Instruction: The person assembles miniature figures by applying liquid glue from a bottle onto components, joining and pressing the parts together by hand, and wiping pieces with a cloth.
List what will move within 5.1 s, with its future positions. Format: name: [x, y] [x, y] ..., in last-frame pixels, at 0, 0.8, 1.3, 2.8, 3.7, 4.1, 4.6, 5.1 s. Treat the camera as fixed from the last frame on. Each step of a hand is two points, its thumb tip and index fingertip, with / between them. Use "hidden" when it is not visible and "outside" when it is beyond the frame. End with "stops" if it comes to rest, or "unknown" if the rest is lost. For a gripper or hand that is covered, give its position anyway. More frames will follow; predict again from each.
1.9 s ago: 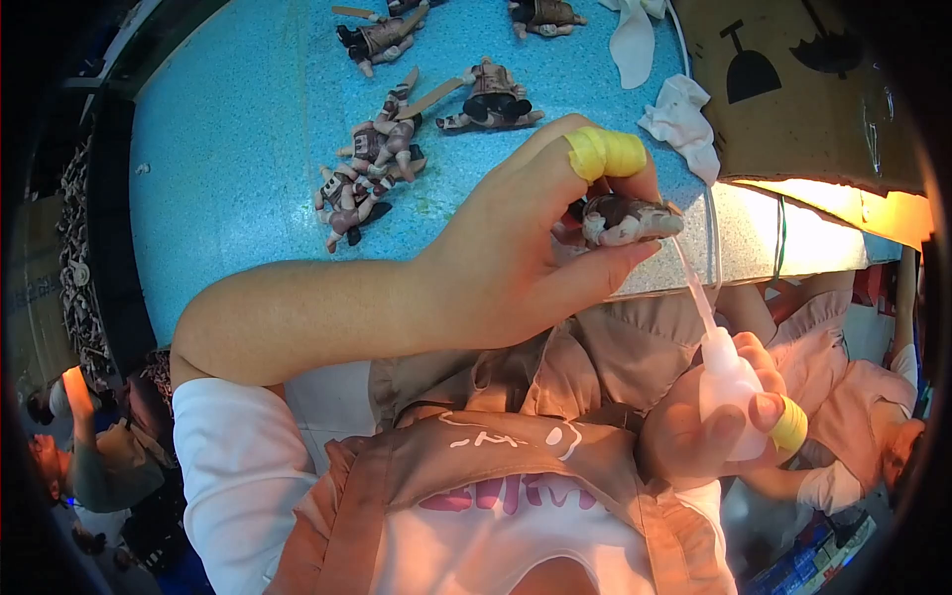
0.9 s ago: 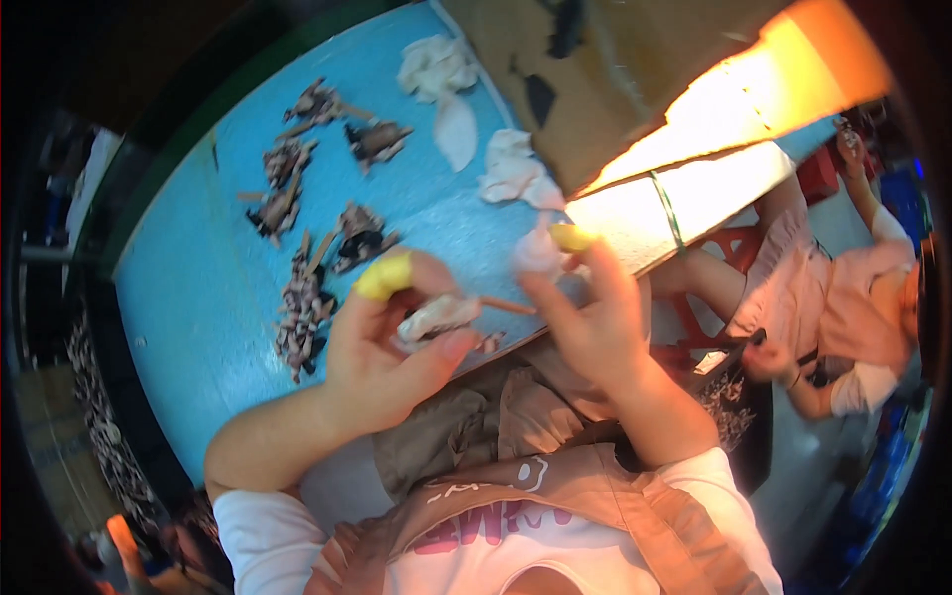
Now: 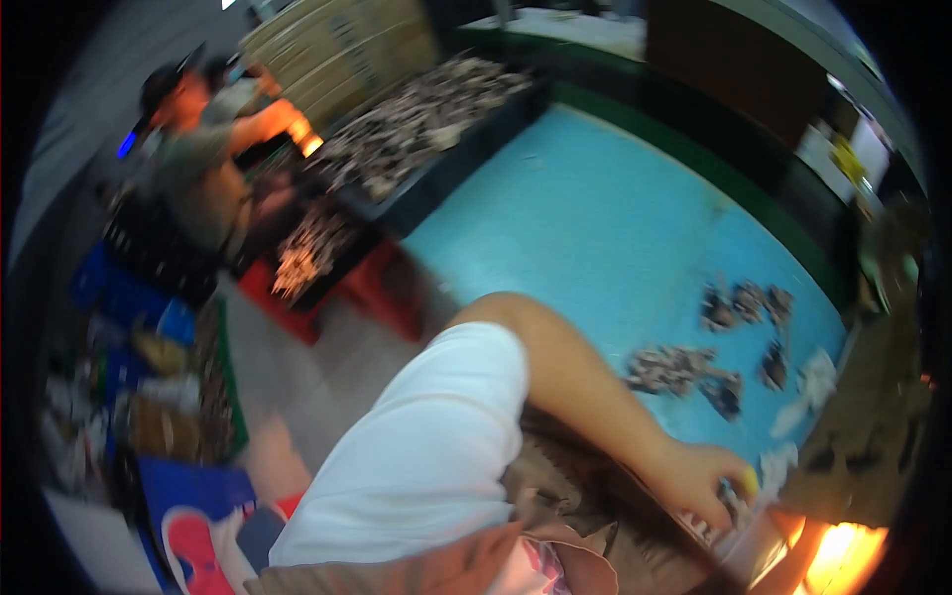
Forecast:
miniature warrior figure with sword: [724, 501] [720, 494] [708, 506] [722, 498] [715, 519] [722, 511] [714, 507] [707, 502]
small beige figure head: hidden [753, 549] [728, 527] [740, 512] [734, 509] [742, 517] [710, 520] [704, 516]
left hand: [715, 523]/[741, 502] [705, 515]/[729, 494] [696, 523]/[723, 503] [725, 509]/[734, 502] [699, 532]/[736, 499] [699, 522]/[763, 475] [700, 517]/[761, 477] [696, 519]/[754, 479]
right hand: outside [743, 556]/[764, 545] [710, 534]/[737, 532] [712, 531]/[744, 518] [677, 531]/[743, 509] [705, 541]/[764, 509] [692, 523]/[735, 507] [689, 524]/[728, 506]

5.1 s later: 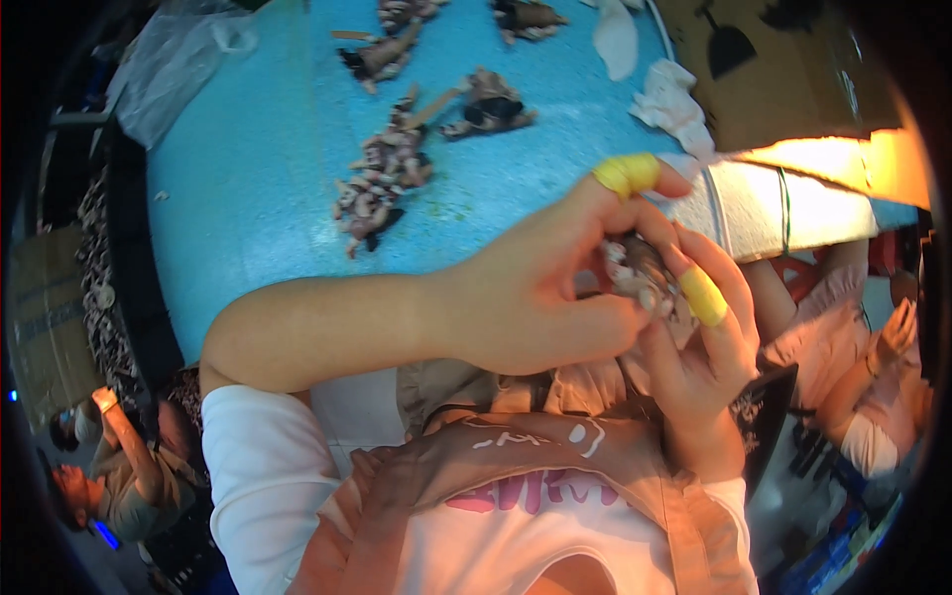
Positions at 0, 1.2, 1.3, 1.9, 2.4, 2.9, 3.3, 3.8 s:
translucent glue bottle with long nozzle: [677, 168] [677, 168] [677, 168] [714, 218] [782, 286] [755, 408] [738, 397] [742, 387]
miniature warrior figure with sword: [489, 104] hidden hidden [563, 61] [634, 188] [631, 214] stops
left hand: [638, 321]/[682, 188] [556, 126]/[553, 93] [548, 121]/[541, 99] outside/[608, 15] [668, 204]/[658, 143] [633, 246]/[653, 184] stops
right hand: [648, 306]/[678, 253] [752, 314]/[764, 286] [730, 239]/[745, 202] [714, 209]/[726, 185] [778, 320]/[785, 234] [740, 452]/[786, 416] [725, 426]/[770, 396] [744, 426]/[778, 395]

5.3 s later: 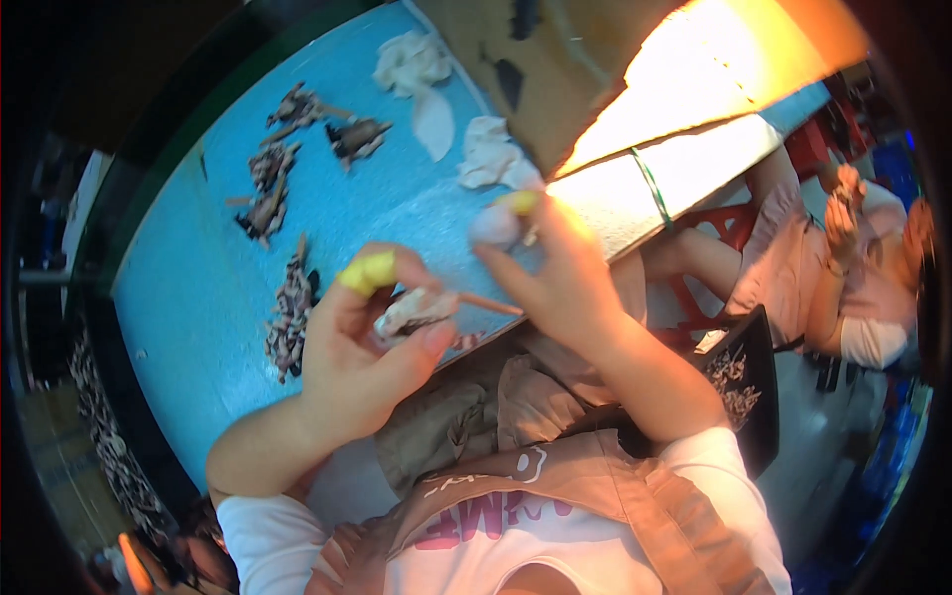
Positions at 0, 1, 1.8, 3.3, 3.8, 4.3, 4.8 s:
translucent glue bottle with long nozzle: [498, 226] [470, 227] stops
miniature warrior figure with sword: [418, 314] [449, 310] [494, 322] [498, 332] [497, 344] [493, 333] [514, 316]
small beige figure head: hidden hidden [541, 313] [518, 345] [520, 358] [516, 343] [515, 276]
left hand: [445, 341]/[431, 283] [449, 334]/[443, 280] [500, 350]/[501, 305] [483, 360]/[505, 296] [492, 373]/[501, 312] [479, 352]/[506, 302] [500, 370]/[498, 254]
right hand: [495, 249]/[508, 209] [631, 110]/[624, 94] [528, 336]/[535, 305] [531, 333]/[526, 317] [529, 348]/[524, 325] [522, 339]/[523, 304] [516, 362]/[527, 251]

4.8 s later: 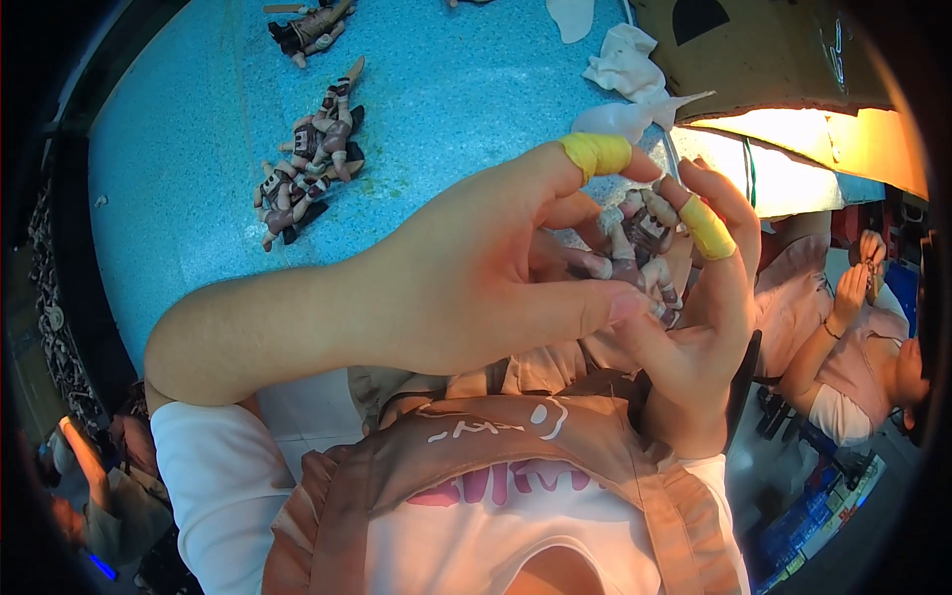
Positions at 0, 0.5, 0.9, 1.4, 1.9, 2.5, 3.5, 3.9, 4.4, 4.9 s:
miniature warrior figure with sword: [637, 250] [640, 252] [640, 265] [616, 241] [598, 243] [599, 246] [599, 245] [600, 287] [606, 302] [599, 233]
small beige figure head: [656, 207] [655, 205] [659, 219] [629, 226] [598, 235] [593, 254] [594, 278] [600, 315] [597, 319] [598, 264]
left hand: [614, 312]/[639, 172] [619, 314]/[635, 179] [619, 340]/[648, 184] [617, 259]/[627, 136] [580, 270]/[635, 156] [581, 287]/[640, 155] [577, 307]/[644, 157] [567, 310]/[664, 221] [586, 304]/[676, 244] [573, 289]/[642, 139]
right hand: [609, 303]/[670, 185] [611, 324]/[666, 184] [606, 337]/[671, 198] [606, 271]/[658, 196] [593, 272]/[623, 211] [604, 277]/[621, 222] [595, 299]/[628, 226] [620, 318]/[633, 238] [615, 306]/[643, 231] [642, 321]/[683, 212]

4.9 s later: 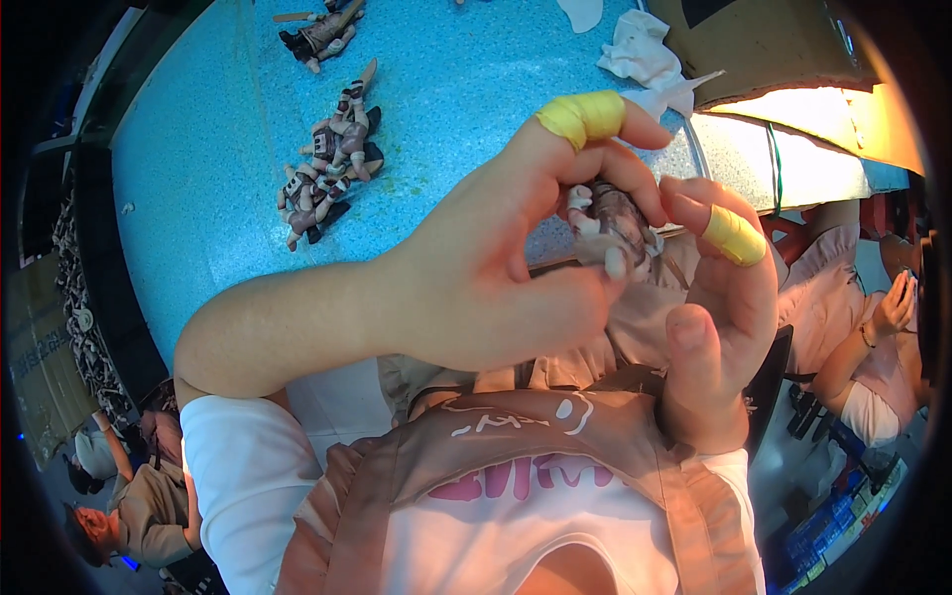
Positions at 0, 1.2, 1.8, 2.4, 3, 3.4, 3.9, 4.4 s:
translucent glue bottle with long nozzle: [649, 101] [649, 101] [697, 163] [769, 246] [691, 362] [684, 362] [697, 353] [717, 343]
miniature warrior figure with sword: [312, 199] [319, 186] [406, 97] [607, 138] [578, 173] [581, 177] [585, 182] [589, 178]
miniature warrior figure with sword: [344, 140] [343, 128] [450, 32] stops
left hand: [587, 284]/[652, 128] [347, 197]/[309, 116] [411, 139]/[384, 70] [602, 168]/[591, 103] [617, 214]/[620, 150] unknown
right hand: [658, 316]/[699, 202] [710, 256]/[734, 213] [659, 176]/[674, 135] [773, 263]/[735, 187] [708, 395]/[754, 361] [697, 386]/[741, 368] [696, 396]/[738, 365] [711, 384]/[750, 354]

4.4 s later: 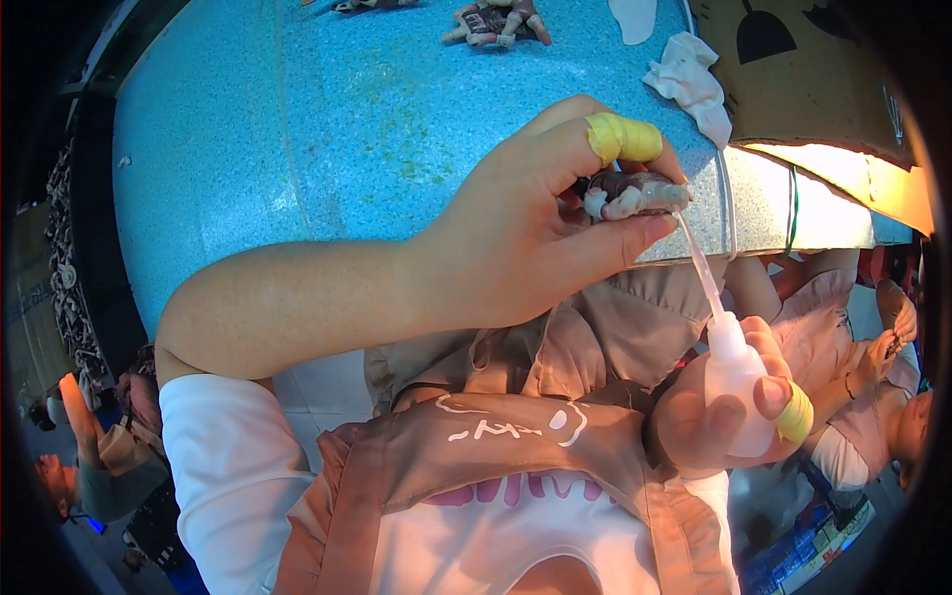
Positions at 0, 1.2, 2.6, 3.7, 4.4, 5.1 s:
translucent glue bottle with long nozzle: [736, 379] [719, 388] [689, 136] stops
miniature warrior figure with sword: [632, 196] [635, 197] [614, 260] [651, 248] [643, 261] [646, 287]
small beige figure head: hidden hidden hidden [709, 266] [689, 274] [659, 310]
left hand: [629, 226]/[653, 174] [631, 231]/[654, 178] [598, 283]/[648, 239] [638, 284]/[653, 229] [638, 292]/[666, 241] [614, 303]/[669, 265]
right hand: [717, 415]/[756, 390] [681, 432]/[723, 397] outside [693, 280]/[734, 262] [670, 294]/[701, 294] [664, 304]/[685, 287]

